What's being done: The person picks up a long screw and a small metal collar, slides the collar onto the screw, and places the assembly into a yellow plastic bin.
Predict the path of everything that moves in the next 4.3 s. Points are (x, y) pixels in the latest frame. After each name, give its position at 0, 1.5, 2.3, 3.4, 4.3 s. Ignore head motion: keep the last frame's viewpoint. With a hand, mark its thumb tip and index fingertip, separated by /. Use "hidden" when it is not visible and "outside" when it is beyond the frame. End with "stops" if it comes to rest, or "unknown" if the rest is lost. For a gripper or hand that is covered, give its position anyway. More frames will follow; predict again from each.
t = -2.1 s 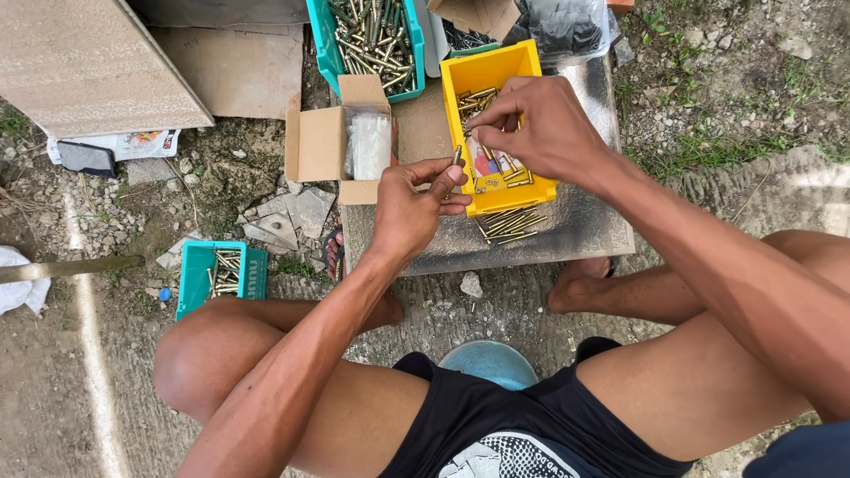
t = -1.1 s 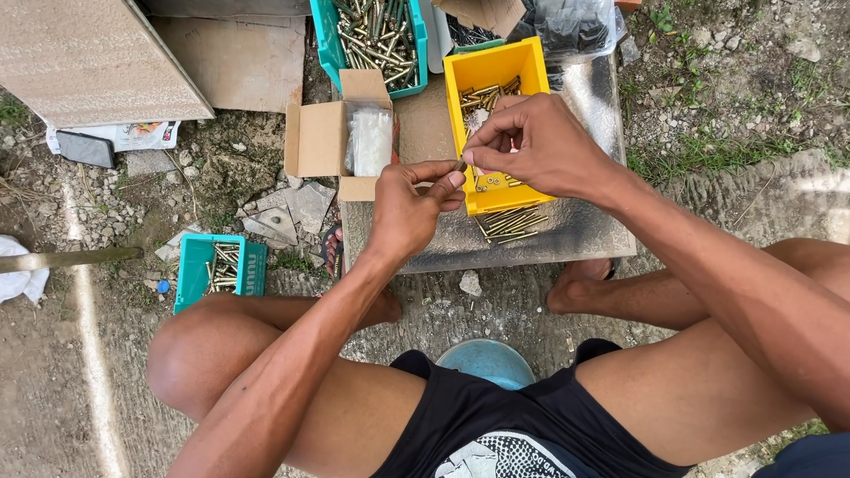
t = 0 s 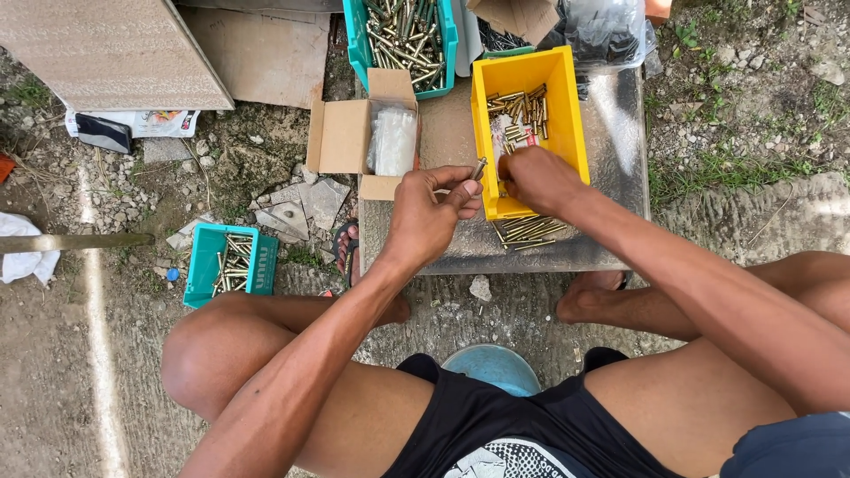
brass-colored anchor bolt with sleeve: (478, 170) (496, 187) (499, 187) (498, 193) (501, 197)
left hand: (476, 184)/(477, 172) (484, 196)/(495, 186) (490, 198)/(500, 184) (496, 200)/(503, 186) (498, 207)/(507, 197)
right hand: (512, 189)/(511, 186) (504, 172)/(521, 186) (511, 176)/(509, 172) (508, 185)/(518, 184) (511, 186)/(528, 193)

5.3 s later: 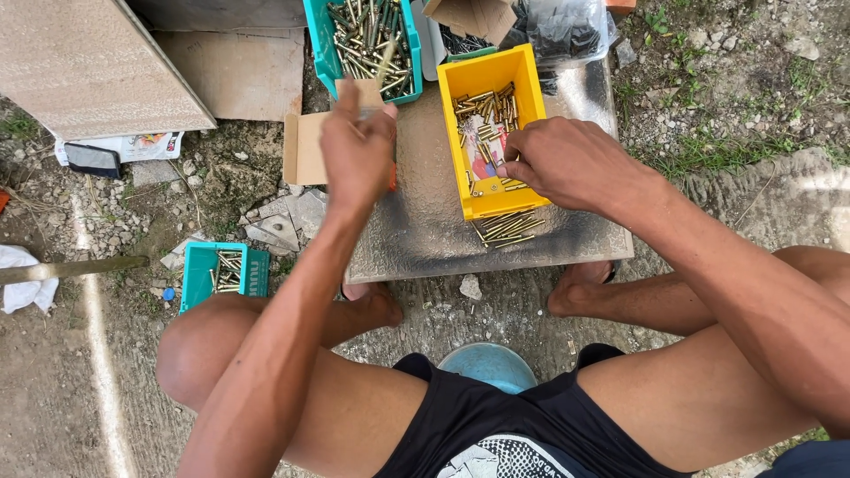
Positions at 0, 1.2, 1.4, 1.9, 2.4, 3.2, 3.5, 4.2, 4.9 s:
long brass-colored screw: hidden hidden hidden hidden hidden (460, 173) (447, 177) (442, 179) (465, 180)
left hand: (393, 115)/(345, 84) (451, 212)/(456, 202) (448, 212)/(452, 200) (448, 211)/(451, 201) (457, 206)/(461, 196) (461, 193)/(458, 187) (447, 197)/(447, 194) (442, 198)/(444, 194) (463, 199)/(467, 191)
right hand: (499, 173)/(520, 165) (518, 166)/(513, 151) (511, 166)/(511, 157) (516, 166)/(509, 163) (505, 158)/(499, 156) (498, 142)/(493, 141) (507, 150)/(502, 160) (510, 175)/(505, 177) (482, 153)/(472, 147)

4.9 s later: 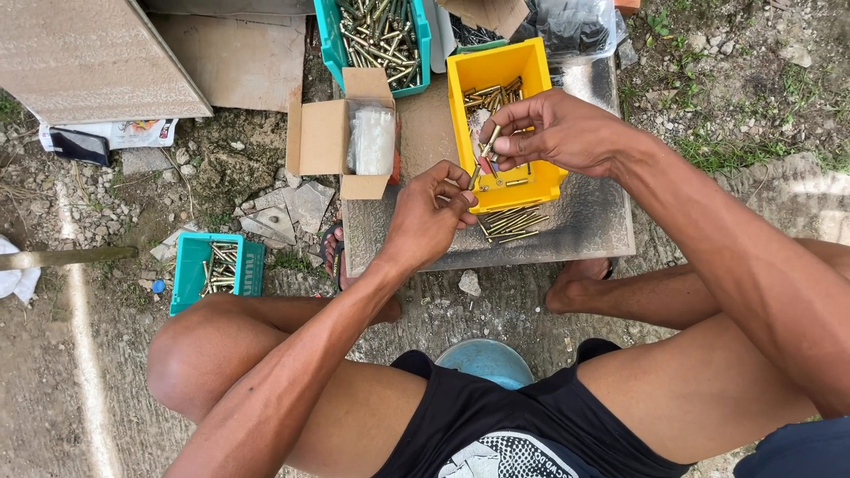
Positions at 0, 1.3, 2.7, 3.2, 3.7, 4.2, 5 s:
long brass-colored screw: (473, 178) (483, 167) (448, 176) (453, 176) (451, 178) stops
brass-colored metal sleeve collar: (491, 139) (484, 161) (449, 173) (454, 172) (452, 174) stops
left hand: (471, 197)/(475, 189) (492, 180)/(494, 166) (449, 183)/(462, 187) (460, 186)/(467, 184) (459, 190)/(461, 183) (449, 187)/(450, 182) (451, 189)/(452, 184)
right hand: (492, 151)/(482, 145) (491, 150)/(486, 129) (496, 181)/(500, 184) (491, 117)/(497, 132) (508, 121)/(505, 122) (505, 115)/(502, 110) (503, 134)/(501, 131)

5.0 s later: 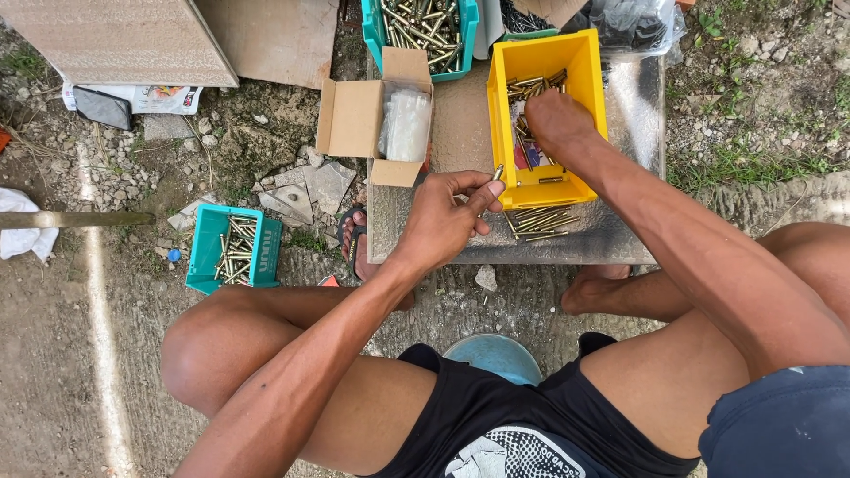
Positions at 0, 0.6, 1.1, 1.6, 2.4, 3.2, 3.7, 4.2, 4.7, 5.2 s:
long brass-colored screw: (497, 175) (505, 173) (513, 171) (516, 176) (521, 174) (536, 170) (543, 170) (535, 175) (539, 178) (544, 181)
brass-colored metal sleeve collar: (498, 171) (507, 169) (515, 169) (518, 173) (523, 171) (538, 168) (545, 167) hidden hidden hidden
small metal nut: hidden hidden hidden (531, 182) (536, 166) (552, 156) (556, 161) hidden hidden hidden
left hand: (504, 187)/(502, 181) (506, 184)/(511, 184) (514, 185)/(518, 184) (514, 189)/(519, 183) (520, 188)/(522, 175) (539, 183)/(538, 169) (535, 184)/(544, 170) (526, 186)/(534, 172) (527, 186)/(540, 183) (534, 189)/(549, 184)
right hand: (546, 131)/(544, 127) (545, 140)/(536, 144) (534, 171)/(526, 166) (539, 177)/(527, 168) (548, 166)/(532, 159) (558, 161)/(561, 149) (557, 168)/(536, 158) (546, 168)/(540, 167) (536, 164)/(553, 175) (536, 153)/(577, 188)

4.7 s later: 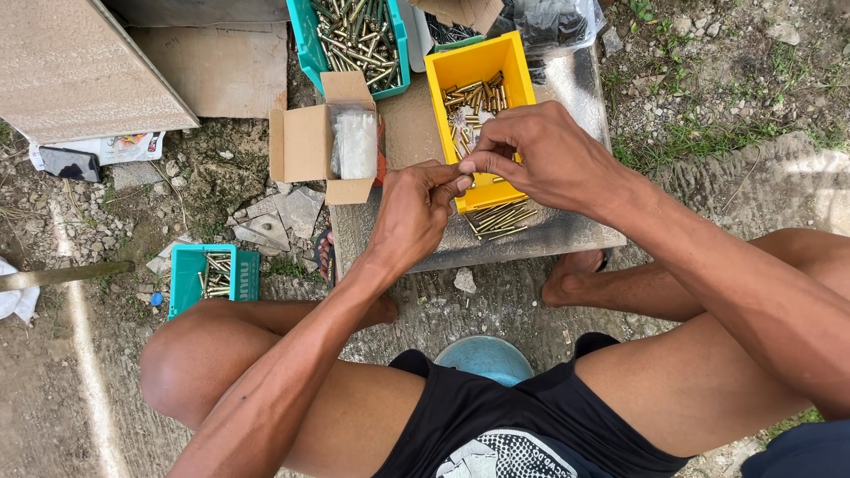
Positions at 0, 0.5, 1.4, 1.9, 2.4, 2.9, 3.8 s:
long brass-colored screw: (473, 171) (477, 174) (482, 184) (479, 176) hidden hidden (434, 159)
left hand: (465, 181)/(478, 177) (471, 183)/(484, 176) (476, 192)/(495, 177) (474, 186)/(488, 178) (468, 188)/(483, 178) (471, 187)/(486, 179) (440, 171)/(441, 178)
right hand: (461, 158)/(482, 167) (461, 149)/(506, 176) (462, 146)/(516, 188) (469, 160)/(516, 201) (468, 170)/(507, 185) (470, 174)/(492, 174) (484, 165)/(492, 154)

